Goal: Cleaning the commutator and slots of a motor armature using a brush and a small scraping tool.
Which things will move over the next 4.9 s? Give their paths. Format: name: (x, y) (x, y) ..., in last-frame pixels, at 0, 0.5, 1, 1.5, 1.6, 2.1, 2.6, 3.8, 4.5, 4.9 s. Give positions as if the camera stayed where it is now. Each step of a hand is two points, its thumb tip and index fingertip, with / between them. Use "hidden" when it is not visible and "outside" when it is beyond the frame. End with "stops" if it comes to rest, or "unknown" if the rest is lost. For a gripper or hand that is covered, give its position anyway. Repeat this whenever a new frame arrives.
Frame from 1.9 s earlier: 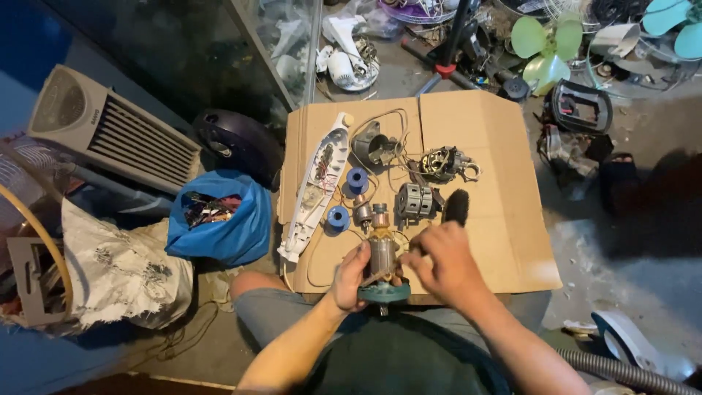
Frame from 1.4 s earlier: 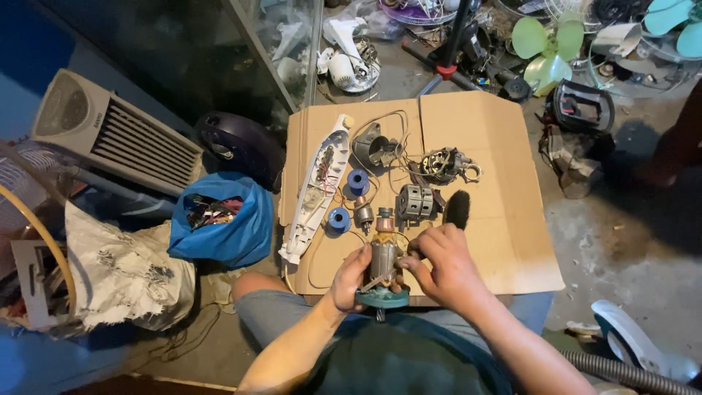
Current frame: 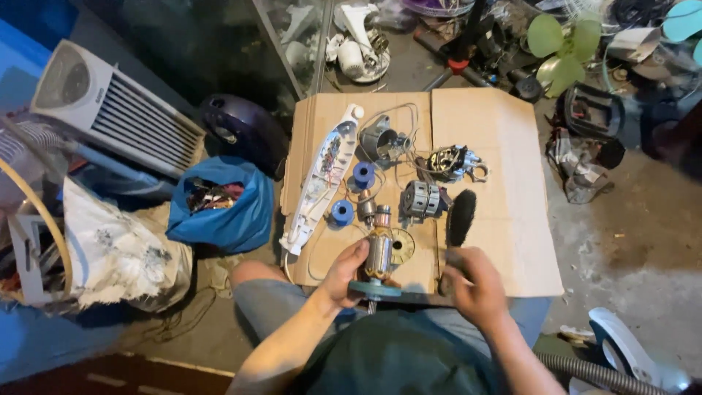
motor armature with teal fan disc: (378, 257) (380, 256) (378, 250) (379, 226) (383, 226) (393, 227) (397, 229) (400, 226) (399, 226) (394, 227)
thin metal scraping tool with dark handle: (452, 258) (419, 269) (436, 249) (437, 246) (441, 244) (432, 252) (434, 252) (414, 234) (412, 232) (442, 234)
left hand: (366, 242)/(390, 241) (367, 242)/(384, 243) (377, 258)/(389, 241) (411, 240)/(375, 212) (405, 240)/(367, 216) (413, 241)/(382, 220) (406, 246)/(386, 237) (411, 244)/(408, 221) (410, 245)/(407, 225) (405, 237)/(392, 216)
right hand: (451, 267)/(449, 257) (421, 281)/(429, 282) (439, 262)/(439, 250) (438, 260)/(437, 248) (442, 258)/(441, 248) (439, 263)/(430, 255) (437, 263)/(431, 257) (413, 236)/(421, 230) (413, 234)/(422, 231) (450, 232)/(437, 237)

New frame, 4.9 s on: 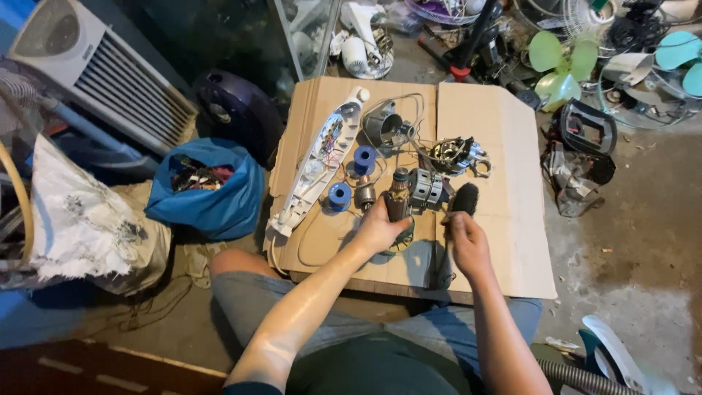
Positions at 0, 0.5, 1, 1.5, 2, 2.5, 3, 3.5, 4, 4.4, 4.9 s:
motor armature with teal fan disc: (398, 207) (385, 222) (394, 243) (403, 217) (402, 216) (402, 219) (404, 213) stops
thin metal scraping tool with dark handle: (448, 219) (458, 252) (454, 247) (421, 239) (417, 228) (426, 214) (440, 210) (447, 200) (444, 202) (423, 227) (436, 209)
left hand: (411, 217)/(396, 196) (402, 245)/(402, 218) (398, 305)/(405, 219) (406, 277)/(404, 192) (405, 280)/(399, 194) (410, 287)/(393, 197) (402, 274)/(417, 208) (402, 268)/(422, 203) (392, 267)/(429, 209) (411, 273)/(411, 200) (419, 270)/(403, 189)
right hand: (457, 218)/(442, 223) (481, 248)/(455, 249) (463, 243)/(454, 249) (424, 233)/(440, 222) (422, 223)/(438, 214) (429, 212)/(439, 213) (438, 204)/(450, 209) (443, 197)/(457, 197) (446, 201)/(460, 196) (425, 224)/(443, 216) (434, 207)/(451, 212)

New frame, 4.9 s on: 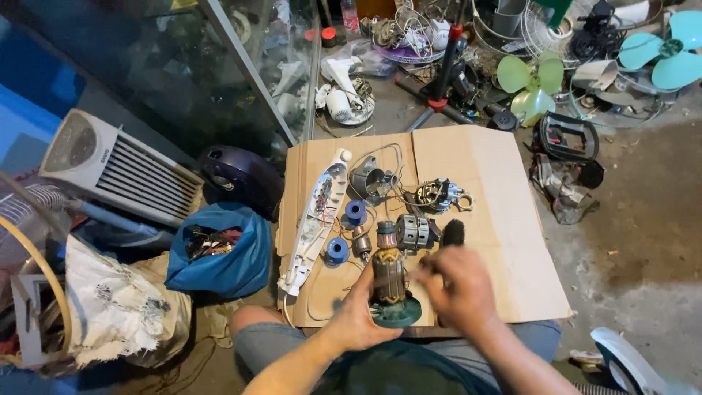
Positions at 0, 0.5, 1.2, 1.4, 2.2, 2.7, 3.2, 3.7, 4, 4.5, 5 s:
motor armature with teal fan disc: (389, 278) (385, 276) (384, 280) (382, 281) (386, 276) (385, 274) (391, 275) (375, 277) (371, 285) (389, 293) (394, 294)
thin metal scraping tool with dark handle: (411, 274) (419, 264) (418, 270) (408, 287) (406, 257) (398, 261) (400, 260) (438, 259) (448, 271) (407, 301) (419, 280)
left hand: (405, 330)/(384, 256) (400, 329)/(394, 271) (386, 329)/(399, 274) (389, 333)/(395, 270) (403, 325)/(384, 267) (404, 317)/(382, 270) (406, 323)/(387, 279) (384, 330)/(382, 265) (360, 294)/(381, 267) (379, 297)/(382, 273) (385, 293)/(394, 275)
right hand: (409, 274)/(425, 274) (413, 262)/(431, 267) (414, 266)/(426, 271) (407, 282)/(417, 282) (409, 257)/(426, 256) (393, 264)/(415, 264) (397, 261)/(417, 257) (445, 256)/(447, 258) (458, 265)/(450, 270) (426, 269)/(432, 284) (439, 256)/(439, 273)

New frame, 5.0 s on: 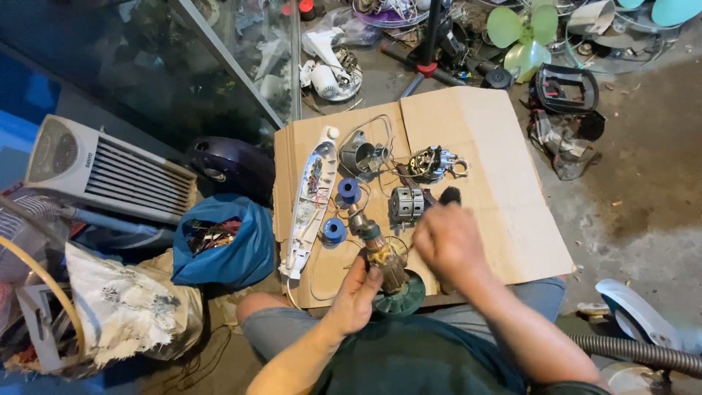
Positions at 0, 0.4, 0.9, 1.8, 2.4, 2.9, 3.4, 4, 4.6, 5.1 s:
motor armature with teal fan disc: (387, 269) (383, 265) (379, 261) (376, 246) (399, 236) (421, 221) (401, 225) (398, 226) (400, 225) (399, 231)
thin metal scraping tool with dark handle: (410, 252) (400, 261) (431, 252) (390, 272) (364, 255) (360, 229) (378, 240) (382, 237) (381, 238) (389, 247)
left hand: (377, 269)/(387, 250) (372, 266)/(382, 251) (366, 260)/(376, 241) (365, 248)/(373, 243) (338, 226)/(365, 217) (358, 244)/(363, 234) (377, 250)/(377, 249) (378, 246)/(378, 256) (377, 245)/(372, 264) (387, 254)/(382, 270)
right hand: (429, 226)/(431, 243) (409, 241)/(420, 251) (431, 209)/(432, 226) (430, 246)/(401, 231) (396, 262)/(393, 229) (423, 235)/(411, 219) (414, 235)/(401, 228) (409, 232)/(399, 221) (414, 230)/(404, 223) (413, 241)/(404, 237)

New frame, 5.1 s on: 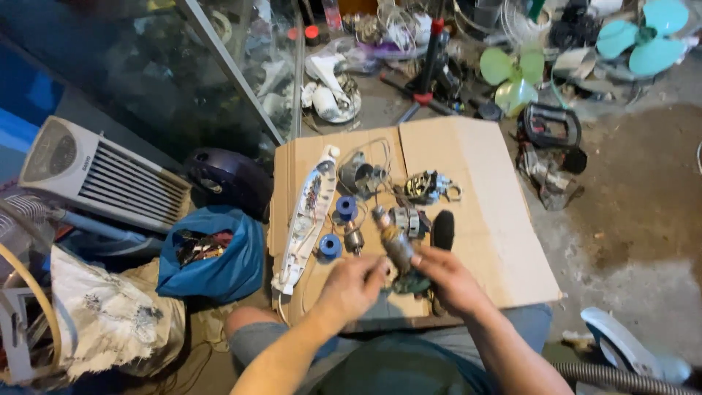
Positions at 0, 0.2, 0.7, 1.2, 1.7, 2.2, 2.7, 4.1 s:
motor armature with teal fan disc: (398, 249) (401, 242) (403, 238) (410, 233) (392, 255) (393, 246) stops
right hand: (412, 259)/(402, 255) (417, 253)/(404, 251) (422, 254)/(409, 247) (431, 248)/(415, 239) (412, 260)/(403, 265) (412, 253)/(401, 260) (413, 253)/(402, 259) (415, 255)/(401, 246)

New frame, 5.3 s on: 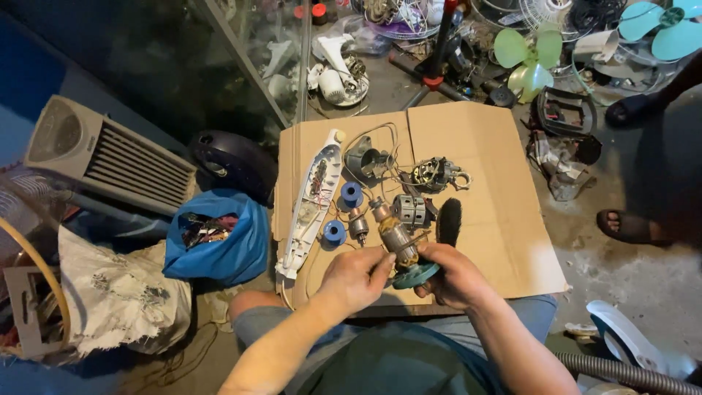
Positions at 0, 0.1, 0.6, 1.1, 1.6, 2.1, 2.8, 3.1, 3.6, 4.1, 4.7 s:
motor armature with teal fan disc: (397, 240) (406, 237) (402, 242) (403, 238) (401, 241) (408, 234) (410, 234) (407, 232) (401, 235) (394, 239) (402, 237)
thin metal scraping tool with dark handle: (399, 249) (383, 239) (388, 249) (385, 240) (387, 244) (391, 246) (382, 232) (388, 240) (386, 235) (384, 240) (382, 231)
left hand: (392, 260)/(384, 271) (376, 258)/(376, 261) (384, 267)/(382, 272) (383, 250)/(378, 264) (383, 254)/(377, 268) (379, 252)/(376, 270) (377, 244)/(368, 264) (380, 250)/(371, 272) (377, 242)/(370, 264) (377, 245)/(369, 264) (372, 241)/(364, 262)
right hand: (417, 244)/(405, 252) (420, 240)/(408, 249) (420, 244)/(408, 255) (420, 240)/(407, 251) (420, 245)/(408, 253) (432, 243)/(415, 244) (432, 238)/(422, 250) (426, 239)/(412, 248) (420, 237)/(411, 246) (411, 240)/(399, 249) (421, 242)/(407, 248)

